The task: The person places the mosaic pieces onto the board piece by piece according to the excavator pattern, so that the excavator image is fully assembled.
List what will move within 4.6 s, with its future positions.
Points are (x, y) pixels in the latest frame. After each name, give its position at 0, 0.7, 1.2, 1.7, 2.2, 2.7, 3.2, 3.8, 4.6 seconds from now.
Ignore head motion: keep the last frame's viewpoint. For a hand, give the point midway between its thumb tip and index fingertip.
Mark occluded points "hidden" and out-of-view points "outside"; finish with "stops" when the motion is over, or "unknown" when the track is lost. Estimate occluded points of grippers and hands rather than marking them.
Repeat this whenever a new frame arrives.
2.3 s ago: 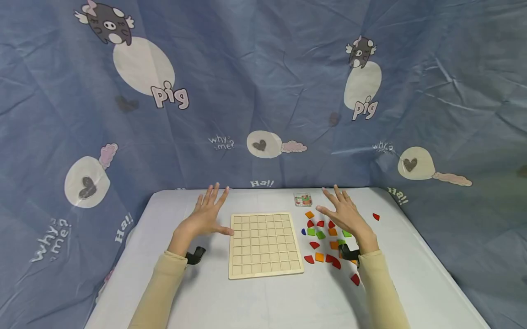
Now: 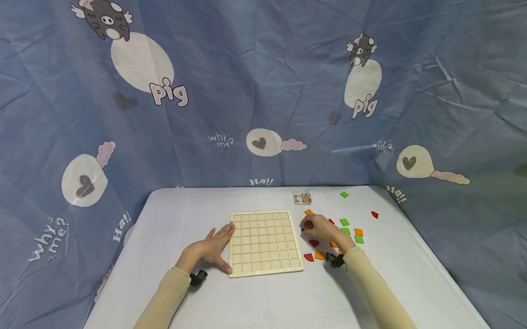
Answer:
small blue mosaic piece: (302, 229) (302, 228) (295, 221) (290, 223) stops
right hand: (296, 230) (296, 231) (289, 225) (282, 226) (282, 225) (283, 225) (281, 225) (286, 219) (303, 214)

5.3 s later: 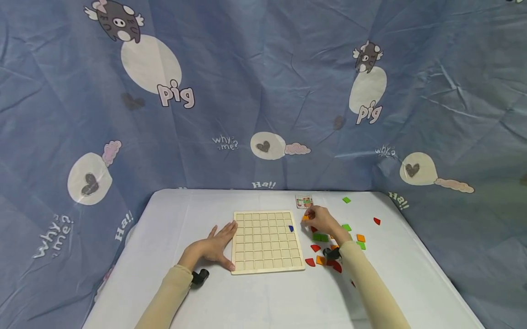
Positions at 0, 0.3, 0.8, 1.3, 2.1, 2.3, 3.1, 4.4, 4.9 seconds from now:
orange square mosaic piece: (306, 218) (299, 223) (292, 236) stops
green square mosaic piece: (347, 228) (347, 228) (347, 228) (347, 228) (347, 228) (347, 227) (346, 227) (284, 227) (281, 228)
right hand: (299, 219) (292, 225) (285, 236) (284, 237) (295, 228) (316, 221) (342, 228) (278, 228) (275, 229)

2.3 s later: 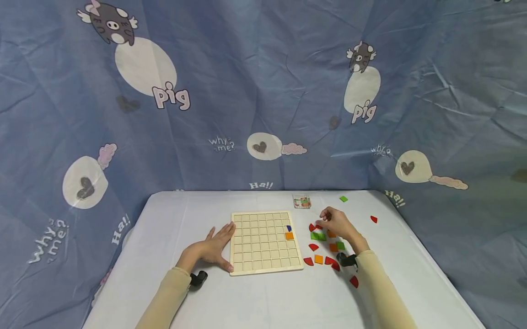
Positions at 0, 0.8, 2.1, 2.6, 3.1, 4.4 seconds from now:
green square mosaic piece: (344, 226) (344, 226) (282, 227) stops
right hand: (313, 220) (339, 227) (276, 228) stops

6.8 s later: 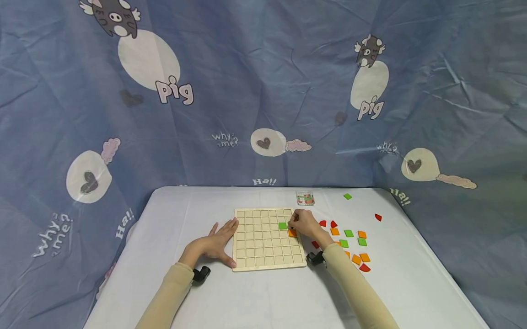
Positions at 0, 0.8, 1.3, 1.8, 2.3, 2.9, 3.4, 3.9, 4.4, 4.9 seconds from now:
green square mosaic piece: (348, 233) (349, 233) (349, 232) (345, 232) (311, 228) (284, 235) stops
right hand: (286, 222) (328, 223) (343, 234) (337, 234) (305, 230) (278, 236) (278, 235) (278, 234) (286, 233) (338, 236)

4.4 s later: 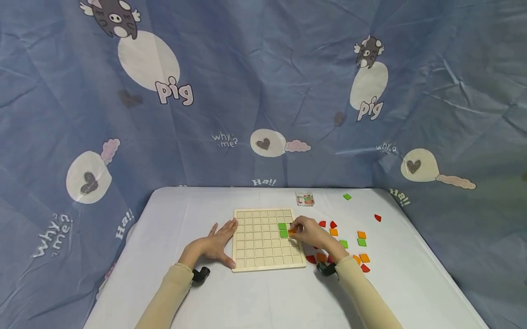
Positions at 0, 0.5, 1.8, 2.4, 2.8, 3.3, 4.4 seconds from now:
green square mosaic piece: (361, 242) hidden (351, 239) (292, 233) (275, 235) stops
right hand: (286, 233) (338, 237) (346, 240) (288, 234) (270, 236) stops

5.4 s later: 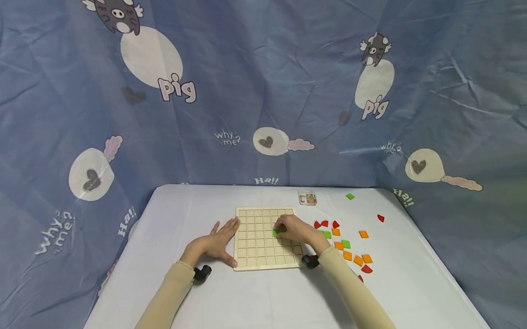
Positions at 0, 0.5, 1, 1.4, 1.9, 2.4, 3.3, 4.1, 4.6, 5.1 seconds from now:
green square mosaic piece: (327, 235) (327, 235) (327, 235) (325, 234) (327, 233) (297, 232) (268, 234) stops
right hand: (271, 233) (311, 237) (319, 237) (318, 234) (320, 235) (292, 233) (263, 235) (262, 234) (286, 227) (310, 232)

